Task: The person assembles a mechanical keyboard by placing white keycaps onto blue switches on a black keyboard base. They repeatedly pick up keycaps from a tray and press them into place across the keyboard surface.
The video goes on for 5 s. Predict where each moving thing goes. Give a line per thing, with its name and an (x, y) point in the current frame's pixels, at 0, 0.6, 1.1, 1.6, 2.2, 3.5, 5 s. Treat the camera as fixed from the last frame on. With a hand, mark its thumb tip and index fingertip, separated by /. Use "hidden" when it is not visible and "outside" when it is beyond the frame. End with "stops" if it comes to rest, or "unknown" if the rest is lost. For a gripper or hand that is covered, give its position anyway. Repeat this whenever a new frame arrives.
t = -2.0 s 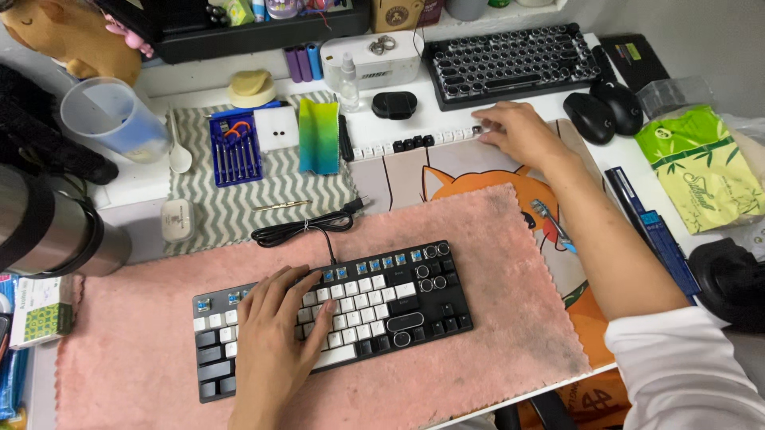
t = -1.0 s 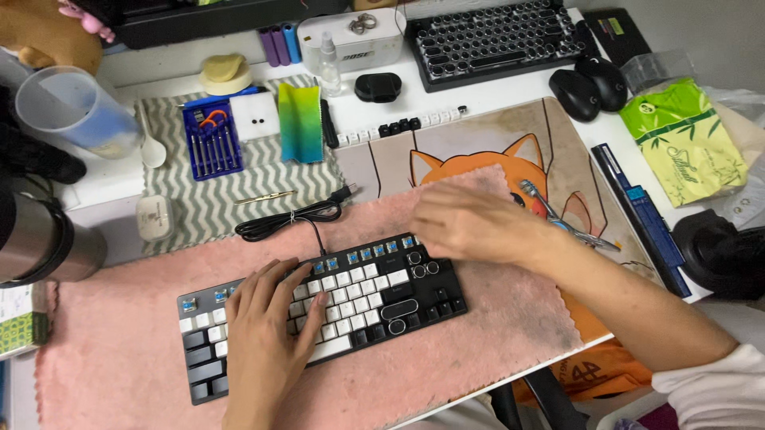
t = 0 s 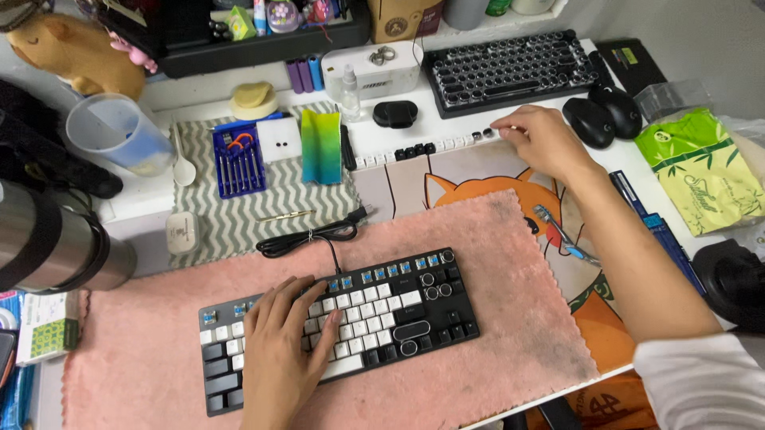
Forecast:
round black keycap: (447, 254) (447, 258) (511, 139) (502, 134) (488, 136) (495, 135) (495, 135)
white keycap: (206, 337) (206, 337) (206, 337) (206, 337) (206, 337) (188, 350) hidden
white keycap: (221, 333) (221, 333) (221, 333) (221, 333) (221, 333) (221, 333) (385, 182)
left hand: (335, 317)/(325, 285) (337, 318)/(326, 289) (336, 320)/(326, 289) (335, 321)/(324, 289) (335, 320)/(325, 289) (186, 361)/(178, 333) (326, 216)/(313, 209)
right hand: (503, 131)/(490, 126) (458, 264)/(471, 267) (500, 157)/(499, 139) (507, 145)/(493, 131) (497, 135)/(484, 132) (212, 356)/(207, 332) (385, 190)/(383, 177)

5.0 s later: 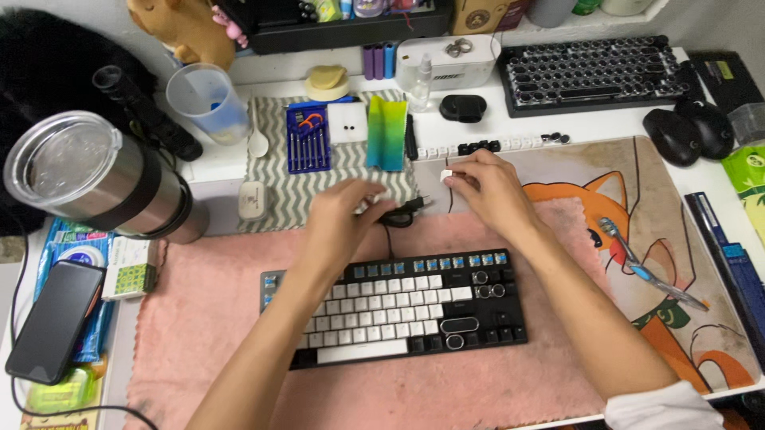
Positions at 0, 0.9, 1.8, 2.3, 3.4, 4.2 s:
white keycap: (447, 176) (436, 162) (429, 165) stops
white keycap: hidden hidden (288, 299) (289, 296) (450, 163) (439, 165)
white keycap: (305, 296) (305, 296) (305, 296) (305, 294) (469, 163) (450, 164)
left hand: (390, 202)/(379, 193) (426, 169)/(423, 157) (286, 312)/(285, 296) (293, 312)/(289, 302) (450, 173)/(445, 160) (306, 230)/(304, 217)
right hand: (447, 183)/(446, 170) (443, 170)/(436, 152) (309, 318)/(301, 299) (300, 307)/(300, 298) (472, 173)/(468, 151) (435, 222)/(429, 212)

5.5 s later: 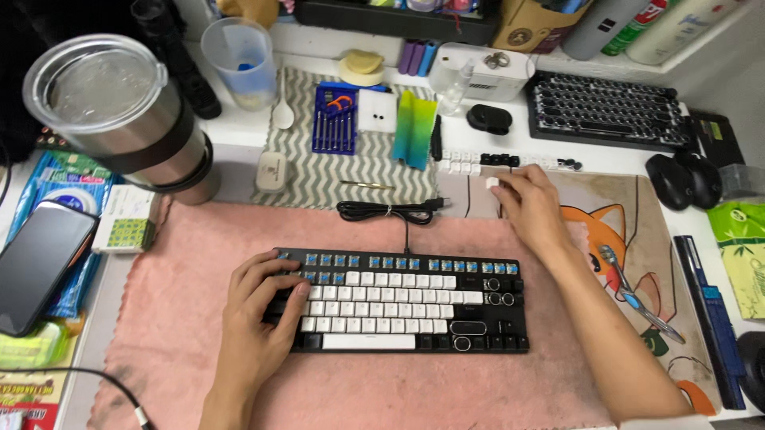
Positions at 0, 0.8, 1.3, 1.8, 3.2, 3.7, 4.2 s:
white keycap: (353, 278) (353, 278) (353, 278) (391, 242) (496, 171) stops
right hand: (493, 189)/(498, 172) (488, 188)/(490, 165) (358, 293)/(354, 270) (394, 252)/(392, 244) (378, 297)/(373, 265) (368, 288)/(366, 270) (372, 284)/(371, 276)

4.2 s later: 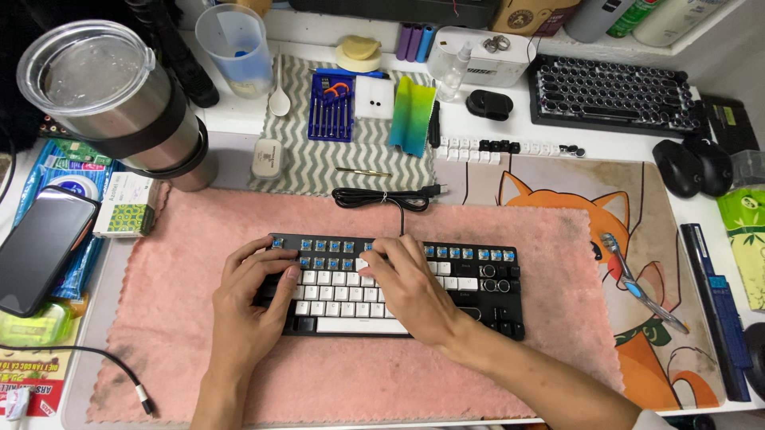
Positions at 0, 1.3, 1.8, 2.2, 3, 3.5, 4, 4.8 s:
white keycap: (361, 265) hidden (505, 158) stops
white keycap: (389, 265) (389, 265) (389, 265) (389, 265) (390, 266) (516, 184) (529, 181) (526, 161)
white keycap: (406, 267) (406, 267) (406, 267) (406, 267) (406, 267) (406, 267) (406, 267) (547, 162)
right hand: (366, 269)/(364, 260) (512, 169)/(510, 152) (513, 163)/(516, 143) (508, 175)/(511, 153) (390, 273)/(391, 260) (518, 192)/(517, 179) (529, 188)/(536, 170) (539, 171)/(548, 145)

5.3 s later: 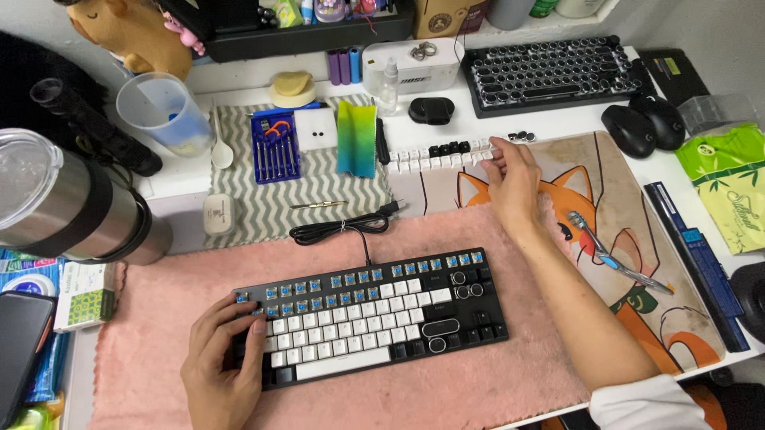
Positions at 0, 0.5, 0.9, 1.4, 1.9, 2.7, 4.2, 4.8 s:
white keycap: (386, 290) (386, 290) (386, 290) (386, 290) (382, 297) hidden (497, 156) (497, 156)
white keycap: (400, 288) (400, 288) (400, 288) (400, 288) (453, 230) (508, 169) (506, 155) (506, 155)
white keycap: (414, 285) (414, 285) (414, 285) (414, 285) (414, 285) (414, 285) (413, 290) (530, 169)
right hand: (485, 164)/(493, 140) (482, 167)/(490, 144) (478, 174)/(477, 168) (390, 307)/(381, 281) (389, 293)/(388, 289) (509, 171)/(510, 157) (413, 300)/(409, 285) (529, 169)/(527, 160)

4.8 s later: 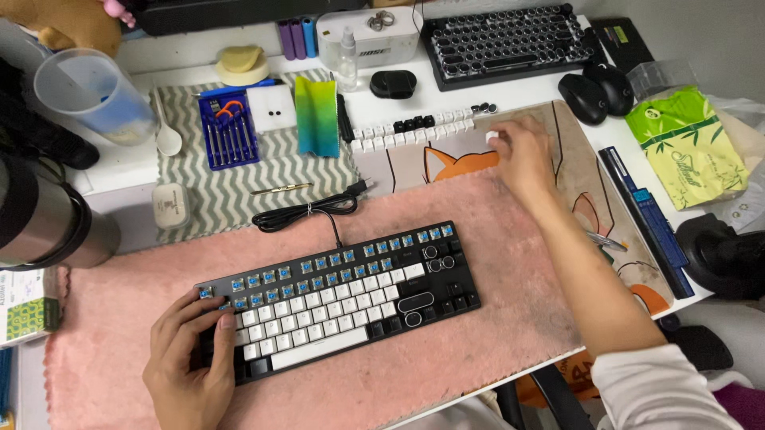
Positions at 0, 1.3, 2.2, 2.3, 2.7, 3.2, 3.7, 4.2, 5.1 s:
white keycap: (493, 139) (478, 124) stops
wide black keycap: (409, 257) (409, 257) (410, 255) (406, 256) (469, 166) (501, 119) (490, 118) (470, 129) (407, 164)
left hand: (224, 314)/(225, 314) (225, 314)/(229, 315) (224, 310)/(225, 314) (223, 310)/(226, 311) (225, 313)/(225, 313) (226, 307)/(226, 310) (217, 312)/(221, 311) (170, 363)/(168, 336) (185, 362)/(177, 345)
right hand: (491, 139)/(489, 130) (418, 271)/(401, 248) (417, 257)/(410, 254) (413, 258)/(409, 252) (479, 175)/(471, 157) (506, 124)/(500, 111) (496, 130)/(495, 107) (335, 263)/(332, 256) (208, 346)/(207, 333)

